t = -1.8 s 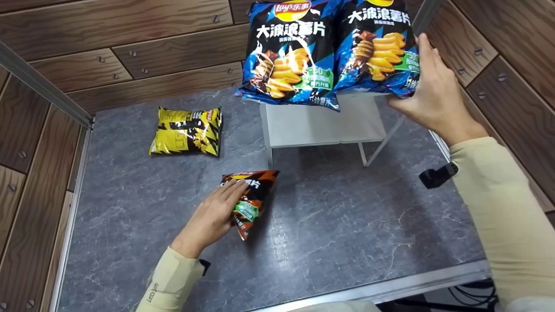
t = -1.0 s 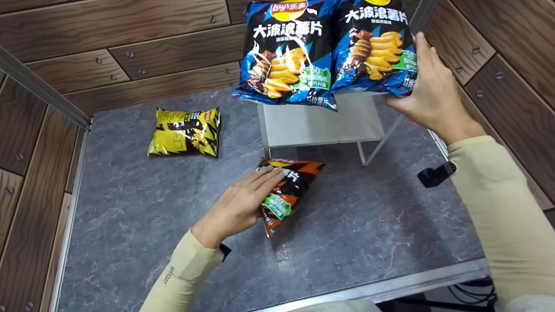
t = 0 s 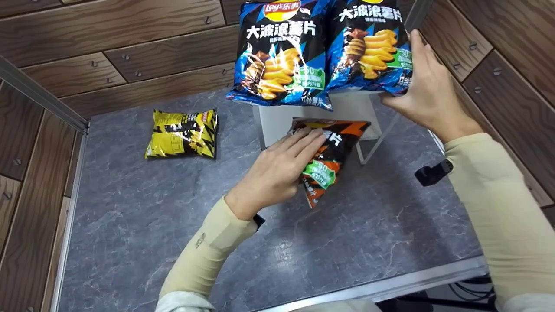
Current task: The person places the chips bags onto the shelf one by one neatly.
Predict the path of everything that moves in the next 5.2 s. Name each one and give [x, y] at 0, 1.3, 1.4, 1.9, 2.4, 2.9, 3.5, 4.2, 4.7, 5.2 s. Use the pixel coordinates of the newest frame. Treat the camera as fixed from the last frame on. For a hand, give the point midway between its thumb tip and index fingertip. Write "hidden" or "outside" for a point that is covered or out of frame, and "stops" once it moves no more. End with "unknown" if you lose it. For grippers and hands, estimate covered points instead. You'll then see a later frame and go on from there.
orange and black chips bag: [323, 153] [348, 117] [351, 117] [356, 113] [357, 113] [349, 115] stops
left hand: [314, 154] [358, 121] [361, 124] [362, 125] [366, 125] [356, 131] [330, 147] [282, 174] [247, 166] [220, 155]

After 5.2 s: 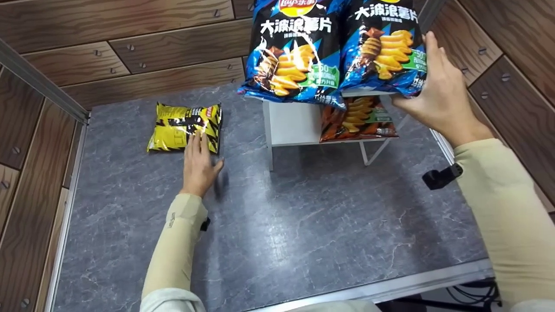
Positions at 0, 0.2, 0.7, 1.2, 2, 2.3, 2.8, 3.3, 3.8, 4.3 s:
yellow and black chips bag: [186, 128] [186, 128] [185, 128] [186, 128] [198, 144] [204, 151] [212, 161] stops
left hand: [224, 151] [221, 147] [221, 143] [225, 151] [236, 168] [242, 174] [255, 182] [238, 169] [231, 167] [227, 162]

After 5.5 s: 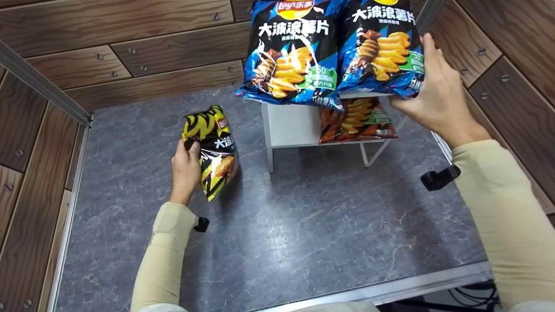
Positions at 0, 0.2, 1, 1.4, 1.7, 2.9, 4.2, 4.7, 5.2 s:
yellow and black chips bag: [212, 150] [216, 154] [227, 171] [225, 171] [226, 171] [222, 170] [225, 173] [231, 185] [232, 186]
left hand: [206, 145] [208, 150] [214, 166] [222, 157] [250, 171] [244, 186] [232, 188] [234, 195] [235, 195]

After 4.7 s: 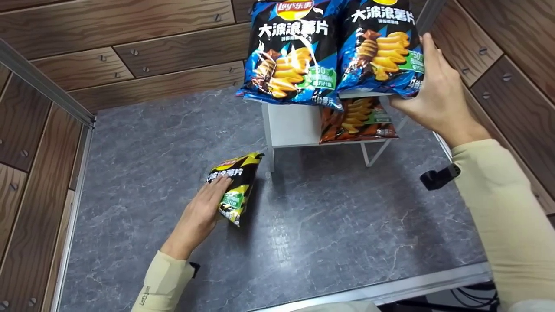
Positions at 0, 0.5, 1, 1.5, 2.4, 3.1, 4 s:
yellow and black chips bag: [232, 185] [233, 186] [249, 191] [274, 185] [306, 149] [305, 122] [303, 124]
left hand: [235, 194] [236, 195] [250, 200] [268, 192] [306, 155] [314, 121] [320, 137]

